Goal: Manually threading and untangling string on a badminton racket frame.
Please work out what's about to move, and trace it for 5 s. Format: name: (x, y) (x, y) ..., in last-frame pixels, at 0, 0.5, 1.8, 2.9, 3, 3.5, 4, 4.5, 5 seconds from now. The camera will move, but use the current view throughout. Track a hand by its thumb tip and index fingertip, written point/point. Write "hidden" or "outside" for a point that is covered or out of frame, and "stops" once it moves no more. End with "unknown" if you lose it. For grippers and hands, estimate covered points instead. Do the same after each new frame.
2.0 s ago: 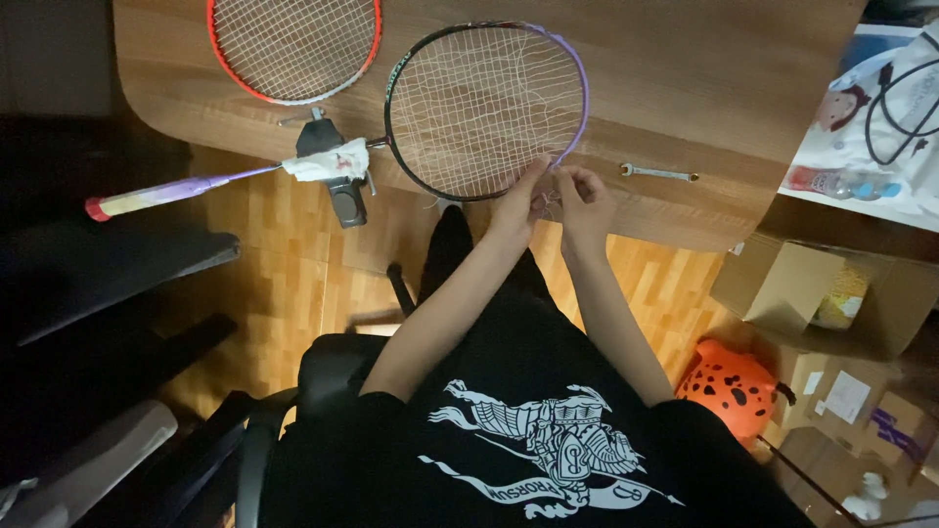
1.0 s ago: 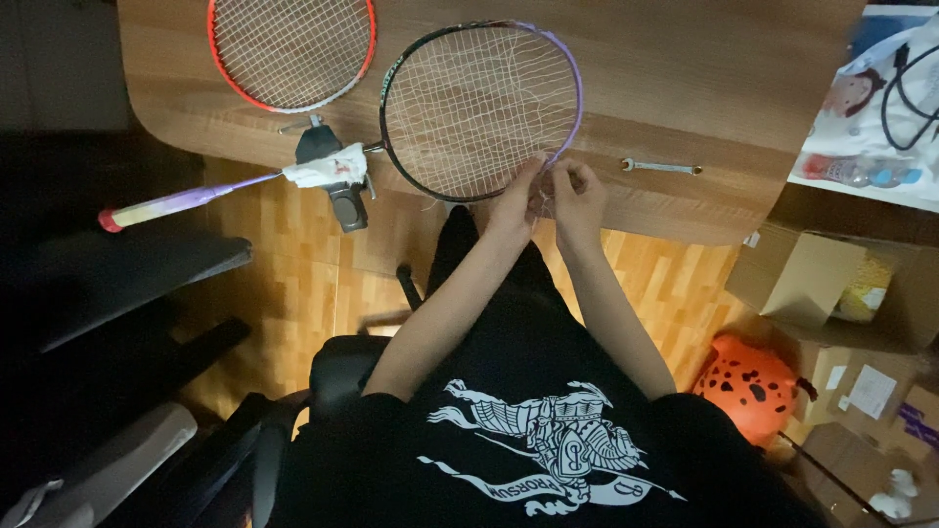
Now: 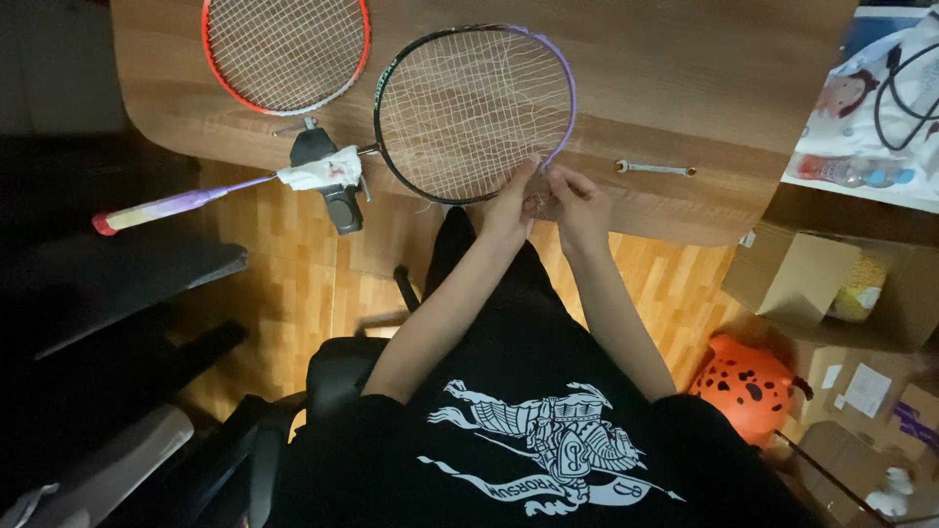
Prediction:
left hand: (544, 148)/(533, 167) (543, 150)/(533, 164) (535, 150)/(535, 166) (533, 149)/(533, 164) (534, 150)/(532, 163) (530, 157)/(536, 162) (526, 159)/(534, 165) (524, 146)/(531, 159) (528, 147)/(533, 168)
right hand: (549, 172)/(554, 169) (551, 167)/(555, 169) (541, 167)/(545, 166) (542, 169)/(545, 168) (543, 169)/(545, 168) (541, 168)/(557, 168) (523, 165)/(522, 155) (528, 164)/(530, 169) (533, 156)/(546, 156)

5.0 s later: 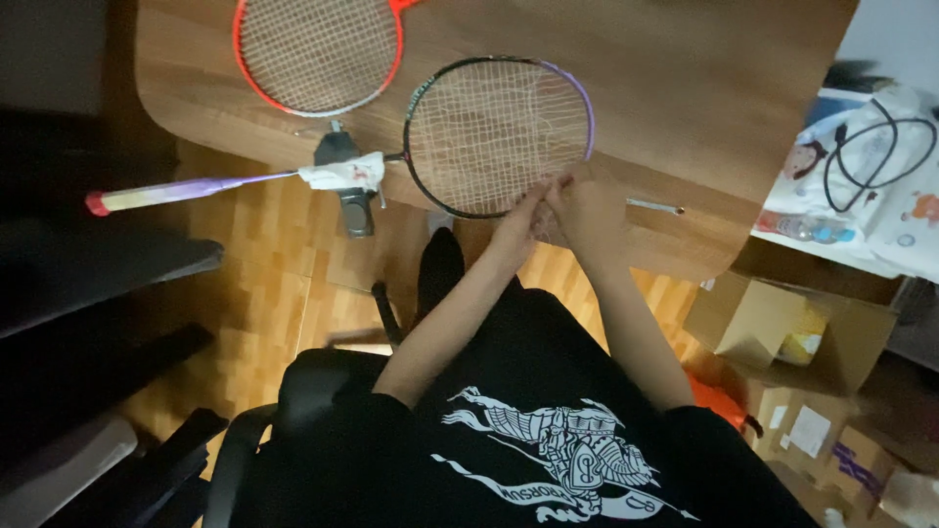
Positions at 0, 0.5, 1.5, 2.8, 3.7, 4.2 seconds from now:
white racket string: (546, 217) (555, 205) (565, 93) stops
left hand: (547, 176)/(548, 196) (484, 228)/(486, 234) (560, 73)/(573, 69) (571, 85)/(568, 69) (563, 95)/(568, 78) (563, 98)/(577, 83)
right hand: (553, 184)/(564, 186) (563, 117)/(572, 104) (567, 93)/(568, 97) (574, 97)/(577, 99) stops

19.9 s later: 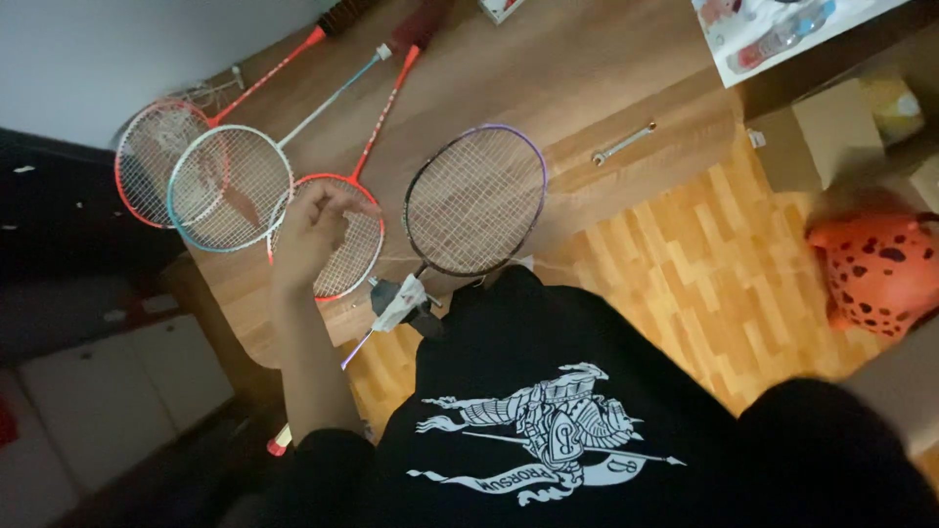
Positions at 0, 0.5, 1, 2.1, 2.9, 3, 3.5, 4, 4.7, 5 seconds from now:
white racket string: (418, 252) (489, 208) (530, 169) (483, 110) stops
left hand: (338, 194)/(347, 203) (419, 147)/(427, 157) (491, 154)/(493, 157) (472, 110)/(480, 98) (476, 104)/(483, 93) (477, 104)/(485, 94) (477, 104)/(488, 91) (477, 103)/(485, 90) (478, 111)/(486, 91) (474, 116)/(483, 96)
right hand: (778, 451)/(759, 442) (662, 347)/(655, 344) (597, 168)/(595, 150) (494, 116)/(496, 116) (493, 108)/(495, 109) (495, 107)/(497, 109) (489, 106)/(495, 110) (489, 105)/(497, 112) (489, 101)/(491, 103) (487, 103)/(491, 104)

